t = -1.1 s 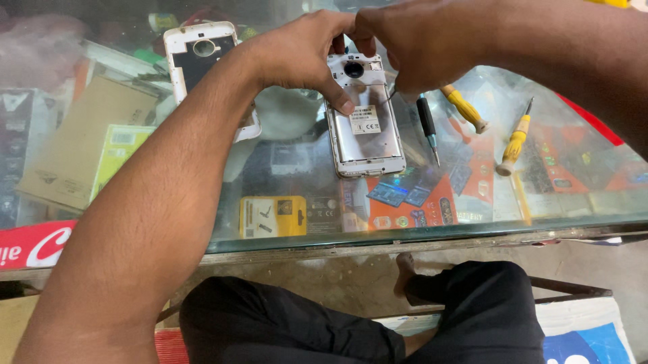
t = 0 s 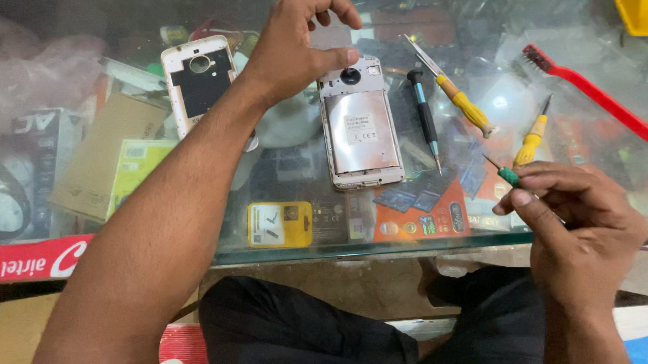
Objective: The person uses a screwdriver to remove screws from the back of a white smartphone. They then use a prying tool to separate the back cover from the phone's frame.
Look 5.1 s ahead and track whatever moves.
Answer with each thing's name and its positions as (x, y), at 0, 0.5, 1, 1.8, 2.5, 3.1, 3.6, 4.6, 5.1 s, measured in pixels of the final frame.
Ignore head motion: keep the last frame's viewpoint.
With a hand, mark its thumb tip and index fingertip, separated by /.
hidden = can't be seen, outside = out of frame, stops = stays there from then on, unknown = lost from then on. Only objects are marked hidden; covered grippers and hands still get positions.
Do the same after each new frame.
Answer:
green-handled precision screwdriver: (519, 185) (523, 165) (510, 166) (496, 180) (508, 183) (522, 183) (423, 53) (467, 24) (439, 52)
white smartphone with exposed back: (359, 123) (364, 113) (362, 126) (362, 126) (362, 126) (362, 126) (347, 111) (346, 103) (346, 103)
left hand: (355, 60)/(351, 28) (377, 67)/(361, 53) (274, 55)/(253, 66) (274, 319)/(229, 290) (268, 306)/(248, 288) (410, 90)/(397, 56) (375, 59)/(356, 44) (307, 34)/(335, 24) unknown
right hand: (518, 193)/(527, 187) (519, 184)/(526, 163) (504, 182)/(510, 165) (493, 188)/(496, 178) (500, 187)/(516, 175) (524, 189)/(538, 184) (432, 56)/(432, 43) (472, 4)/(464, 11) (439, 55)/outside

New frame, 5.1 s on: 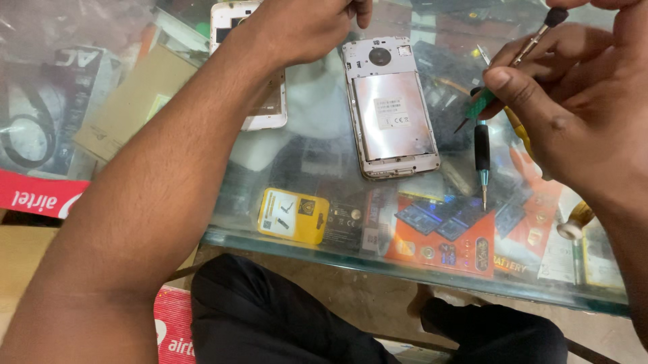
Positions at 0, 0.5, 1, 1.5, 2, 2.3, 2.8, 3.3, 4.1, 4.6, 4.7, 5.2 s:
green-handled precision screwdriver: (506, 73) (475, 109) (498, 86) (511, 62) (536, 48) (526, 49) (525, 50) (520, 53) (520, 57) (524, 60) (506, 73) (482, 88)
white smartphone with exposed back: (390, 107) (390, 107) (387, 100) (388, 96) (388, 96) (388, 96) (388, 96) (388, 96) (388, 96) (388, 96) (388, 90) (388, 88)
right hand: (505, 77)/(552, 16) (464, 111)/(516, 53) (496, 95)/(551, 38) (515, 62)/(573, 1) (535, 35)/(532, 50) (534, 46)/outside (529, 49)/outside (530, 42)/(563, 5) (528, 42)/(562, 29) (507, 76)/(562, 35) (497, 81)/(555, 39) (477, 95)/(536, 50)

